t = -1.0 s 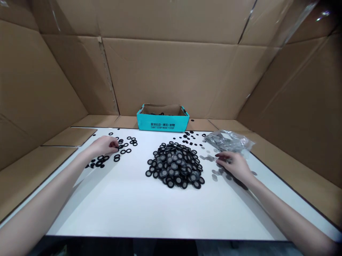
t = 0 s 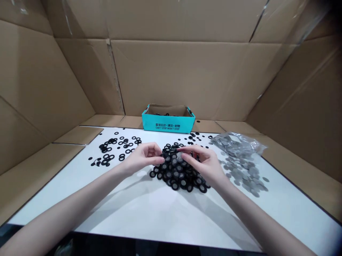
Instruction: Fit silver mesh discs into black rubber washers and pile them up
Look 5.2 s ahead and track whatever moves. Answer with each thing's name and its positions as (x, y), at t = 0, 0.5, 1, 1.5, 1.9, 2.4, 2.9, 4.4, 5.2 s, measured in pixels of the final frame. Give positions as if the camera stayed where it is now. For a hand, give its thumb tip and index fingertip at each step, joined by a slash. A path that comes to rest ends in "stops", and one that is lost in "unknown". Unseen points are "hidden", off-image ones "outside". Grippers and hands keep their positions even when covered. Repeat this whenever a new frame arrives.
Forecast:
black rubber washer: (162, 156) (168, 163) (171, 159) (172, 162) (172, 165) (173, 167) stops
silver mesh disc: (179, 154) (170, 162) (172, 159) (172, 162) (172, 165) (173, 167) stops
left hand: (166, 161)/(159, 157) (172, 169)/(166, 163) (170, 160)/(170, 160) (170, 162)/(171, 165) (168, 163)/(168, 167) (170, 165)/(169, 169) (169, 167)/(168, 170) (170, 171)/(169, 172) (169, 171)/(170, 173)
right hand: (183, 153)/(179, 153) (173, 161)/(173, 153) (173, 160)/(173, 160) (173, 165)/(174, 169) (174, 167)/(179, 173) stops

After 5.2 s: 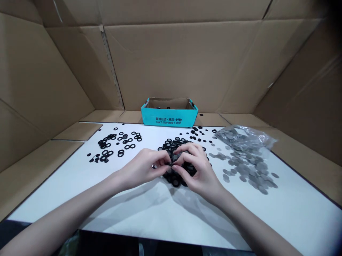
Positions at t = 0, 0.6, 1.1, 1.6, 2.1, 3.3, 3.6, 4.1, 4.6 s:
black rubber washer: (171, 165) (174, 161) (175, 167) (173, 162) (172, 164) (174, 167) (174, 165) (186, 148) hidden
silver mesh disc: (171, 165) (174, 161) (175, 167) (173, 162) (172, 164) (174, 167) (174, 165) (186, 148) hidden
left hand: (169, 167)/(169, 170) (175, 170)/(175, 160) (177, 175)/(176, 163) (169, 165)/(170, 167) (177, 170)/(174, 161) (175, 172)/(177, 162) (168, 166)/(181, 162) (124, 153)/(121, 150) (126, 149)/(125, 146)
right hand: (176, 164)/(179, 170) (176, 161)/(179, 168) (177, 163)/(176, 167) (177, 163)/(177, 167) (176, 161)/(179, 167) (173, 166)/(173, 170) (175, 165)/(177, 170) (188, 149)/(187, 151) (224, 145)/(227, 134)

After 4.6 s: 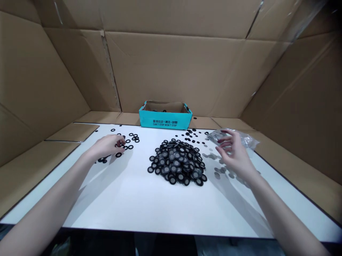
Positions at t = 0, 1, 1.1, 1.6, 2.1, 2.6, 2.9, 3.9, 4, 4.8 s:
black rubber washer: (122, 146) (138, 143) (145, 145) (163, 163) (166, 161) (167, 162) (165, 166) (167, 165) (168, 165) (166, 168)
silver mesh disc: hidden (215, 147) (198, 146) (164, 160) (166, 161) (167, 162) (165, 166) (167, 165) (168, 165) (166, 168)
left hand: (125, 149)/(123, 146) (141, 146)/(138, 142) (148, 150)/(146, 145) (166, 171)/(164, 160) (163, 160)/(162, 164) (164, 163)/(163, 166) (163, 167)/(162, 170) (164, 165)/(163, 168) (165, 165)/(162, 168) (163, 168)/(161, 171)
right hand: (216, 145)/(218, 136) (215, 148)/(214, 149) (200, 147)/(198, 145) (166, 158)/(167, 156) (169, 161)/(168, 167) (169, 164)/(171, 169) (170, 166)/(172, 171) (170, 165)/(171, 170) (171, 164)/(172, 170) (171, 167)/(175, 172)

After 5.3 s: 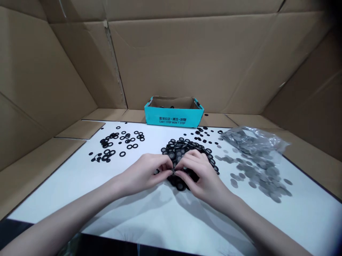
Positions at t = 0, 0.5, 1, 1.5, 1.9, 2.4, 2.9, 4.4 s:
left hand: (171, 172)/(170, 174) (173, 172)/(170, 174) (174, 166)/(173, 170) (174, 171)/(173, 172) (173, 172)/(171, 174) (174, 169)/(174, 172) (173, 172)/(173, 174) (182, 174)/(180, 163)
right hand: (178, 169)/(180, 175) (179, 168)/(182, 176) (181, 165)/(184, 173) (180, 166)/(180, 172) (181, 167)/(186, 177) (180, 166)/(184, 174) (181, 164)/(181, 168) (180, 167)/(178, 157)

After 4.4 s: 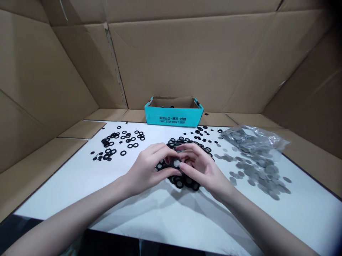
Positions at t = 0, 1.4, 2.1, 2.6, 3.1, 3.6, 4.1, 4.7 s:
black rubber washer: (176, 164) (179, 167) (180, 164) (180, 164) (178, 164) (178, 167) (189, 151) hidden
silver mesh disc: (176, 164) (179, 167) (180, 164) (180, 164) (178, 164) (178, 167) (189, 151) hidden
left hand: (181, 171)/(179, 161) (177, 167)/(181, 162) (180, 167)/(177, 165) (174, 163)/(175, 167) (180, 170)/(176, 161) (176, 169)/(183, 163) (145, 146)/(144, 140) (124, 154)/(125, 150)
right hand: (178, 164)/(177, 154) (178, 167)/(181, 149) (180, 166)/(184, 151) (183, 165)/(185, 150) (180, 163)/(186, 148) (178, 169)/(181, 151) (190, 152)/(190, 148) (196, 141)/(193, 144)

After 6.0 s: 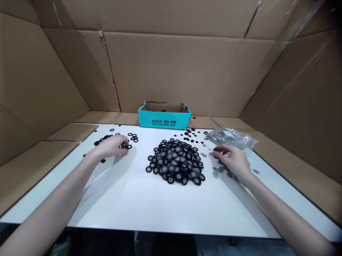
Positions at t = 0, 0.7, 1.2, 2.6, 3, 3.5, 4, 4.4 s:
black rubber washer: hidden (156, 155) (161, 160) (161, 163) (166, 160) (165, 161) (167, 163) (167, 160)
silver mesh disc: (212, 154) (162, 157) (164, 161) (163, 165) (167, 162) (166, 163) (167, 165) (167, 162)
left hand: (127, 151)/(126, 149) (160, 162)/(155, 159) (164, 166)/(160, 164) (162, 168)/(160, 172) (165, 163)/(164, 166) (166, 165)/(164, 167) (165, 166)/(164, 169) (166, 164)/(165, 167)
right hand: (214, 149)/(214, 152) (165, 157)/(164, 153) (166, 159)/(166, 153) (167, 166)/(167, 170) (169, 162)/(173, 168) (170, 162)/(170, 166) (171, 163)/(174, 168) (171, 162)/(173, 167)

